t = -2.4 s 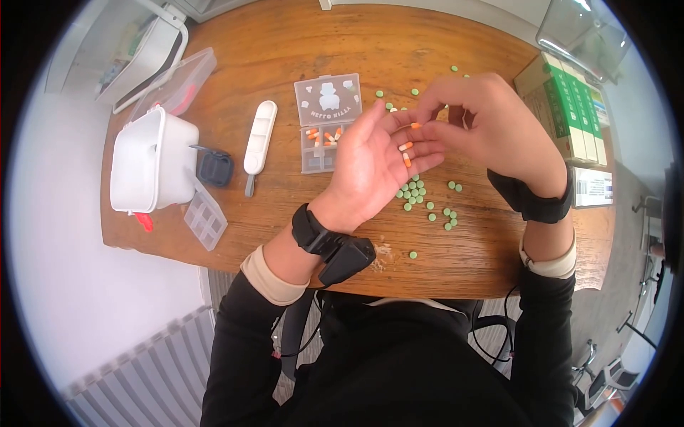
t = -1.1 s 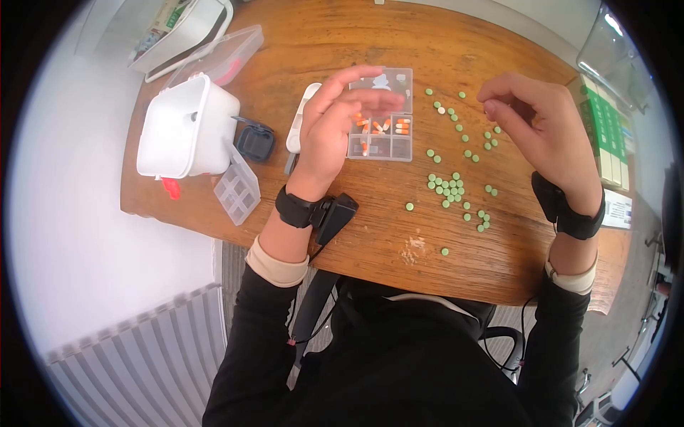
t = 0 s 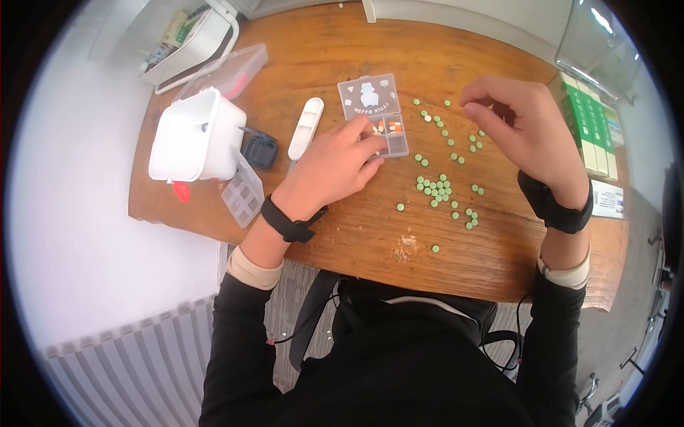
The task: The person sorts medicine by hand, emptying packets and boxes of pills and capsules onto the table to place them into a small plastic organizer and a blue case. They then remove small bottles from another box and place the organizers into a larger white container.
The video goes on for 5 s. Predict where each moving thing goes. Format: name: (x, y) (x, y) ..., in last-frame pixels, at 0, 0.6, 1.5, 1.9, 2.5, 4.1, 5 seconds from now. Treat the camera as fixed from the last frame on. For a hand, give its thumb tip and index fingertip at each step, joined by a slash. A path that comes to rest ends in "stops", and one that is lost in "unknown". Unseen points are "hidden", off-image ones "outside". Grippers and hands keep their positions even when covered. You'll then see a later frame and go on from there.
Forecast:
clear Hello Kitty pill organizer: (373, 116) (372, 111) (359, 103) (360, 102) (360, 103) (366, 111) (370, 107)
left hand: (379, 161)/(380, 148) (359, 149)/(366, 138) (355, 144)/(360, 134) (357, 141)/(358, 133) (356, 143)/(358, 133) (361, 150)/(361, 137) (367, 148)/(372, 140)
right hand: (472, 107)/(473, 103) (497, 89)/(495, 85) (562, 70)/(549, 66) (554, 75)/(544, 74) (538, 78)/(535, 84) (499, 96)/(498, 95) (498, 99)/(498, 96)

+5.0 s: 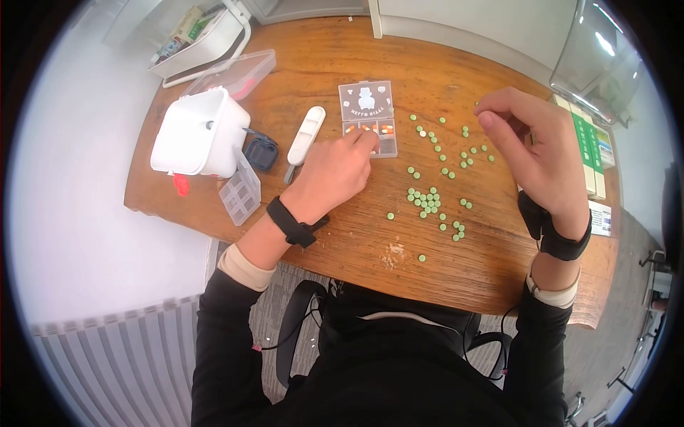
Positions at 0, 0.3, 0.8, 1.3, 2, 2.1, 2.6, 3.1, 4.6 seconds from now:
left hand: (363, 157)/(368, 151) (365, 157)/(371, 147) (360, 146)/(364, 136) (347, 133)/(350, 122) (358, 91)/(360, 91) (359, 97)/(362, 95) (353, 109)/(353, 109) (350, 121)/(349, 118) (351, 125)/(349, 124)
right hand: (487, 116)/(487, 114) (487, 116)/(489, 114) (488, 115)/(488, 114) (488, 115)/(487, 113) (473, 113)/(473, 111) (468, 115)/(469, 113) (464, 115)/(465, 114) (467, 115)/(468, 113) (448, 129)/(448, 125)

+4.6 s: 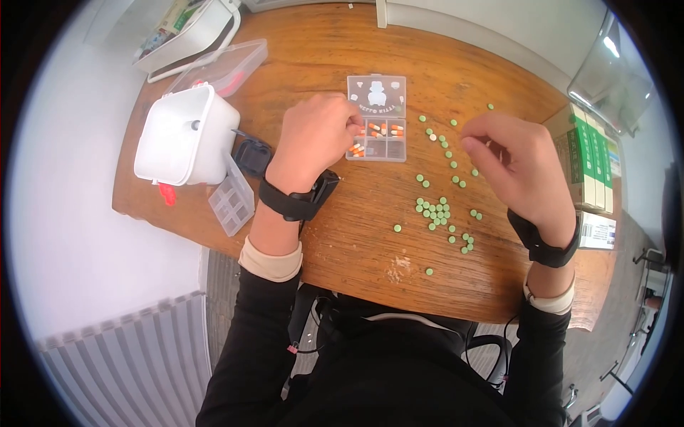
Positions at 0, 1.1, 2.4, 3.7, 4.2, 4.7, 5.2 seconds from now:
orange and white capsule: hidden hidden hidden hidden (355, 148) (361, 135) (378, 141)
left hand: (353, 126)/(352, 125) (349, 133)/(350, 129) (360, 135)/(364, 129) (352, 152)/(351, 145) (355, 155)/(353, 145) (358, 139)/(358, 130) (378, 149)/(374, 129)
right hand: (471, 143)/(471, 139) (400, 144)/(403, 137) (387, 132)/(382, 132) (393, 136)/(386, 131) (406, 121)/(398, 119) stops

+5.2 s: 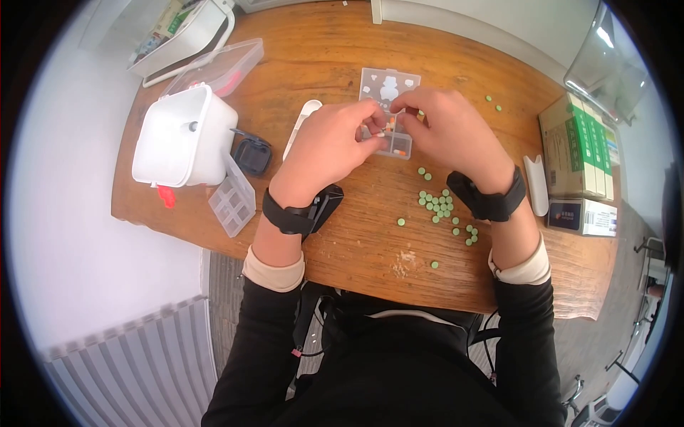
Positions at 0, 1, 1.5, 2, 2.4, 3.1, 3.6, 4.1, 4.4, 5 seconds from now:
clear Hello Kitty pill organizer: (387, 113) (385, 113) (385, 113) (379, 115) (383, 113) (384, 121) (381, 127) (382, 137) stops
left hand: (380, 143)/(376, 124) (363, 127)/(353, 126) (361, 127)/(352, 126) (363, 128)/(350, 128) (362, 117)/(353, 87) (361, 110)/(362, 97) (348, 112)/(361, 101) (368, 135)/(369, 118) (369, 141)/(369, 115) (372, 147)/(369, 112)
right hand: (409, 114)/(400, 111) (381, 131)/(389, 126) (383, 134)/(392, 124) (410, 132)/(411, 129) (426, 113)/(421, 84) (423, 100)/(417, 88) (414, 102)/(414, 98) (404, 140)/(405, 131) (399, 152)/(397, 137) (401, 156)/(398, 138)

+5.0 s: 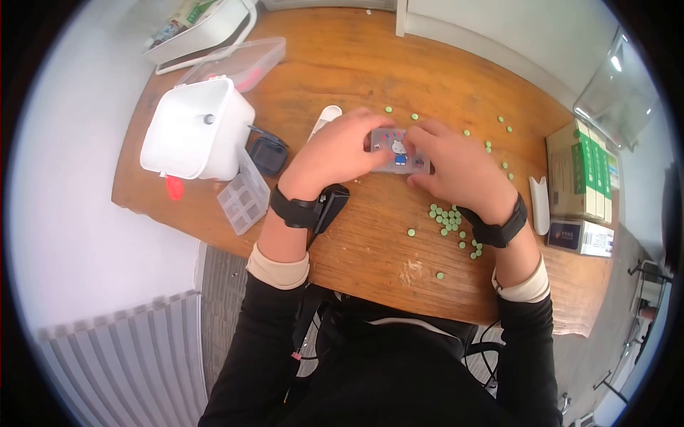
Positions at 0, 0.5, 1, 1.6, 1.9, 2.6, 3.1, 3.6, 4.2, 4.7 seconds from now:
clear Hello Kitty pill organizer: (400, 151) (385, 159) (168, 135) (193, 147) (196, 152) stops
white oblong pill case with gray tab: (326, 120) (326, 120) (326, 120) (326, 120) (326, 120) hidden hidden (403, 158) (422, 171) (429, 170)
round green tablet: hidden hidden hidden hidden hidden hidden (479, 194) (479, 194) (469, 191) (461, 183)
left hand: (389, 158)/(388, 123) (378, 186)/(373, 128) (166, 159)/(174, 118) (189, 172)/(199, 135) (191, 162)/(197, 134) (438, 148)/(428, 132) (390, 125)/(382, 102) (402, 167)/(421, 135) (421, 156)/(428, 138) (446, 146)/(458, 149)
right hand: (417, 169)/(416, 151) (411, 185)/(405, 150) (429, 162)/(420, 130) (444, 153)/(438, 128) (453, 154)/(449, 130) (598, 173)/(587, 172) (572, 180)/(565, 184) (560, 179)/(551, 183) (474, 195)/(474, 186) (462, 163)/(461, 155)

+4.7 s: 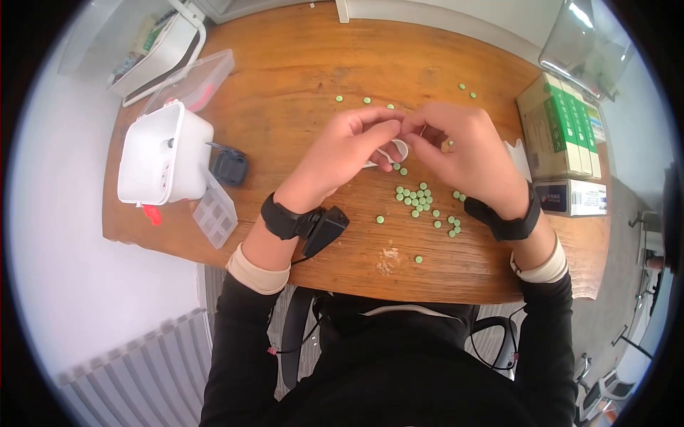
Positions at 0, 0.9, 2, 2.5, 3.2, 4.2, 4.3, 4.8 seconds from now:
round green tablet: (423, 160) (396, 146) (388, 147) (366, 131) (386, 136) hidden hidden hidden
round green tablet: hidden hidden (397, 144) (374, 131) (388, 141) hidden hidden hidden
round green tablet: hidden hidden (406, 145) (375, 137) hidden hidden hidden hidden
left hand: (395, 125)/(411, 125) (373, 109)/(416, 121) (378, 120)/(413, 119) (364, 112)/(391, 105) (367, 116)/(404, 106) (390, 135)/(403, 153) (397, 135)/(417, 151) (395, 123)/(437, 151)
right hand: (415, 139)/(411, 131) (431, 151)/(429, 145) (426, 144)/(422, 138) (431, 137)/(428, 132) (431, 139)/(431, 136) (459, 148)/(459, 143) (458, 145)/(458, 141) (461, 145)/(462, 136)

